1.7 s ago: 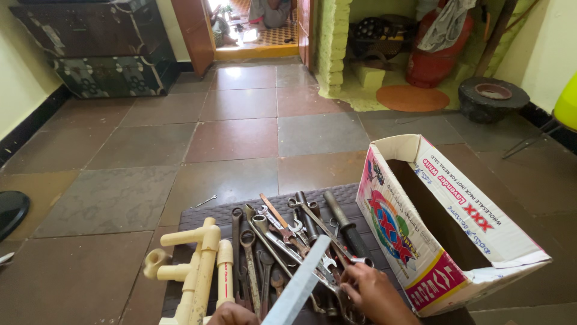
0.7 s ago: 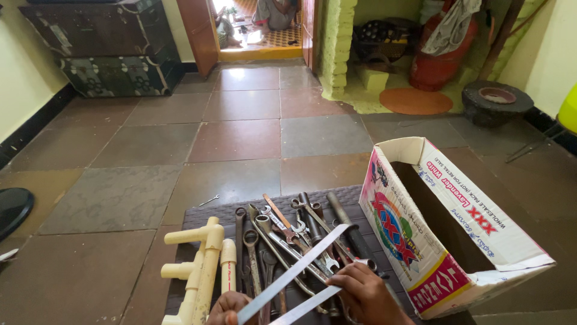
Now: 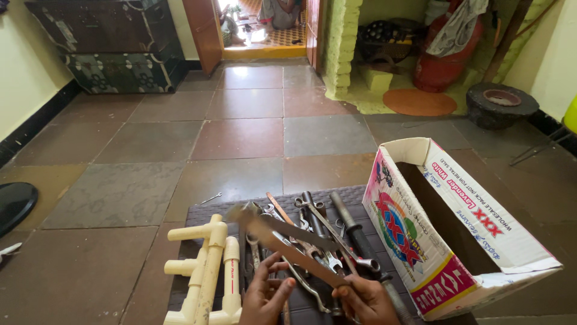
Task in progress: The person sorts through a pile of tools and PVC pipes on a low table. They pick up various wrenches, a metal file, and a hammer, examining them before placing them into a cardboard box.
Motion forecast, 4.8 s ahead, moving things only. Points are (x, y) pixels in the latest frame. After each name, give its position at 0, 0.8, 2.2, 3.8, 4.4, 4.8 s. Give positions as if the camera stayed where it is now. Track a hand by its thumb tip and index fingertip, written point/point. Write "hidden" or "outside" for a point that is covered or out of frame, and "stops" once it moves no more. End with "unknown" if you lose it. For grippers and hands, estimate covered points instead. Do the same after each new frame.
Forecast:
long flat metal tongs: (288, 248) (299, 227) (301, 253) (274, 255) (264, 265) (268, 267)
left hand: (291, 280)/(279, 257) (279, 269)/(296, 269) (307, 278)/(304, 279) (295, 280)/(292, 257) (262, 266)/(273, 257) (256, 265)/(267, 251)
right hand: (341, 288)/(337, 297) (340, 293)/(336, 308) (320, 301)/(312, 295) unknown

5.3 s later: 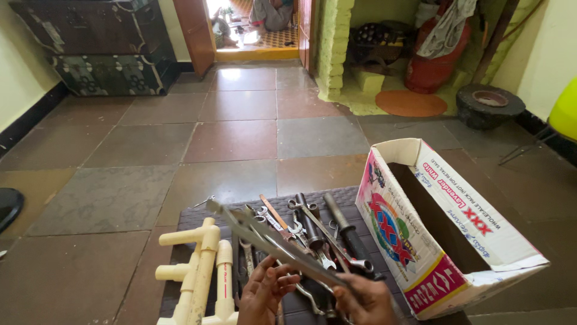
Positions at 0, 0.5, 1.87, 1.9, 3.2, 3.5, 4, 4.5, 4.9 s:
long flat metal tongs: (281, 251) (462, 186) (440, 222) (440, 222) (463, 241) stops
bunch of steel wrenches: (290, 246) (290, 246) (290, 246) (290, 246) (290, 246) (290, 246) (290, 259) (281, 256) (279, 257)
left hand: (269, 271)/(277, 255) (278, 271)/(285, 265) (278, 273)/(285, 269) (278, 273)/(284, 269) (284, 273)/(287, 268) (298, 293)/(289, 280) (296, 303)/(283, 282) (295, 308)/(285, 283) (292, 310)/(288, 286)
right hand: (338, 290)/(333, 278) (498, 247)/(504, 245) (446, 240)/(472, 218) (444, 240)/(472, 216) (410, 267)/(409, 253) (329, 283)/(332, 264) (328, 296)/(320, 272) (302, 314)/(301, 287) (318, 290)/(319, 271)

